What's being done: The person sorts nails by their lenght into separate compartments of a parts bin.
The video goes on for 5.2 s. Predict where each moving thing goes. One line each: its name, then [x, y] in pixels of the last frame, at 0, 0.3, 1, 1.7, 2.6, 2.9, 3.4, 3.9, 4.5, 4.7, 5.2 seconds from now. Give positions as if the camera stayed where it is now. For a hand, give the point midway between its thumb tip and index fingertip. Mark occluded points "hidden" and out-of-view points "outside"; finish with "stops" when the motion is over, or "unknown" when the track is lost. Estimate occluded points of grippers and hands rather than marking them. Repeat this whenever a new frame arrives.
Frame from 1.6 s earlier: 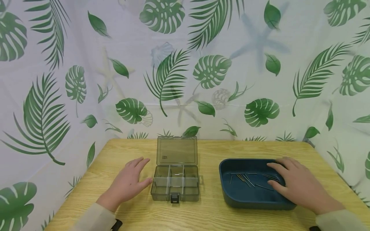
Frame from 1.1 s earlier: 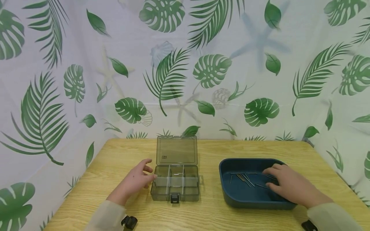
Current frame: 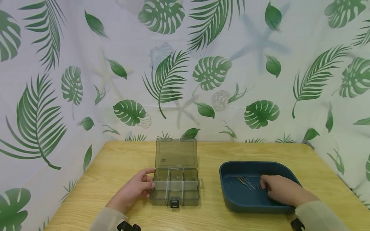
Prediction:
long dark nail: hidden hidden [243, 174] [208, 176] [188, 195] stops
right hand: [265, 183] [264, 183] [244, 171] [211, 171] [197, 176] [200, 175] [213, 168] [234, 169] [241, 175] stops

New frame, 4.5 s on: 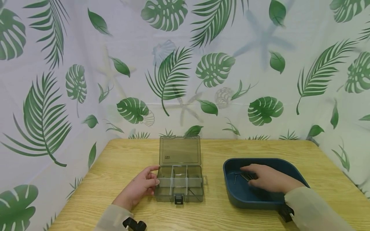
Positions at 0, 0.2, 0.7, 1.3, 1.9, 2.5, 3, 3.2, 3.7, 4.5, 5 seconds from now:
long silver nail: hidden hidden hidden hidden [241, 174] [233, 164] [205, 162] [200, 163] [197, 166] [194, 181] [194, 181]
right hand: [244, 172] [244, 174] [245, 174] [247, 177] [245, 171] [236, 164] [211, 161] [205, 161] [202, 162] [210, 161] [238, 165]

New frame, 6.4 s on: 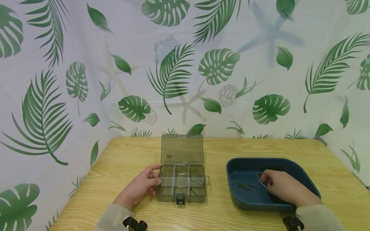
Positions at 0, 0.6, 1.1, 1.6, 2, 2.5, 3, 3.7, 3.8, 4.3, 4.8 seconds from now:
long metal nail: [262, 184] [260, 184] [256, 177] [236, 171] [215, 172] [200, 177] [195, 191] stops
right hand: [263, 178] [263, 177] [257, 174] [240, 170] [220, 170] [204, 173] [207, 173] [228, 166] [232, 166] [250, 171] [256, 178]

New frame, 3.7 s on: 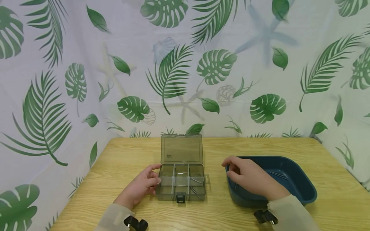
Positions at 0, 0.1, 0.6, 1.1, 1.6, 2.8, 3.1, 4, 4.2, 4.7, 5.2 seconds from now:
long metal nail: [252, 183] [252, 183] [252, 183] [252, 183] [253, 183] [253, 179] [250, 178] [214, 170] [206, 172] [198, 182] [195, 191]
right hand: [227, 164] [231, 164] [248, 170] [254, 176] [254, 178] [254, 177] [249, 171] [214, 165] [208, 168] [203, 171] [213, 167]

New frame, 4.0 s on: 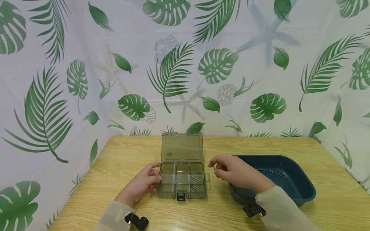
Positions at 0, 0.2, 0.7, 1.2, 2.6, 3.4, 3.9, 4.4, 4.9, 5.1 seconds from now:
long metal nail: [214, 168] [207, 171] [198, 180] [195, 190] stops
thin silver nail: hidden hidden hidden hidden hidden hidden [262, 179] [264, 181] [262, 171] [258, 170]
right hand: [215, 164] [209, 166] [203, 170] [213, 166] [266, 171] [261, 175] [261, 174] [265, 176] [263, 174] [261, 173]

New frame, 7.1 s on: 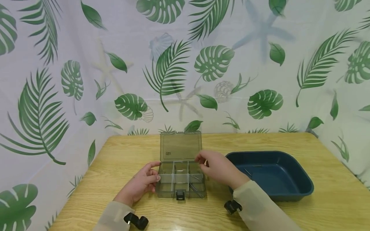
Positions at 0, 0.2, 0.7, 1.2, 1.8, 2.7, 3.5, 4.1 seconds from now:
dark metal nail: [252, 181] [252, 181] [252, 181] [253, 181] [255, 181] [254, 180] [246, 165] [212, 168]
right hand: [202, 160] [205, 160] [235, 158] [250, 169] [253, 175] [255, 176] [245, 160] [215, 164]

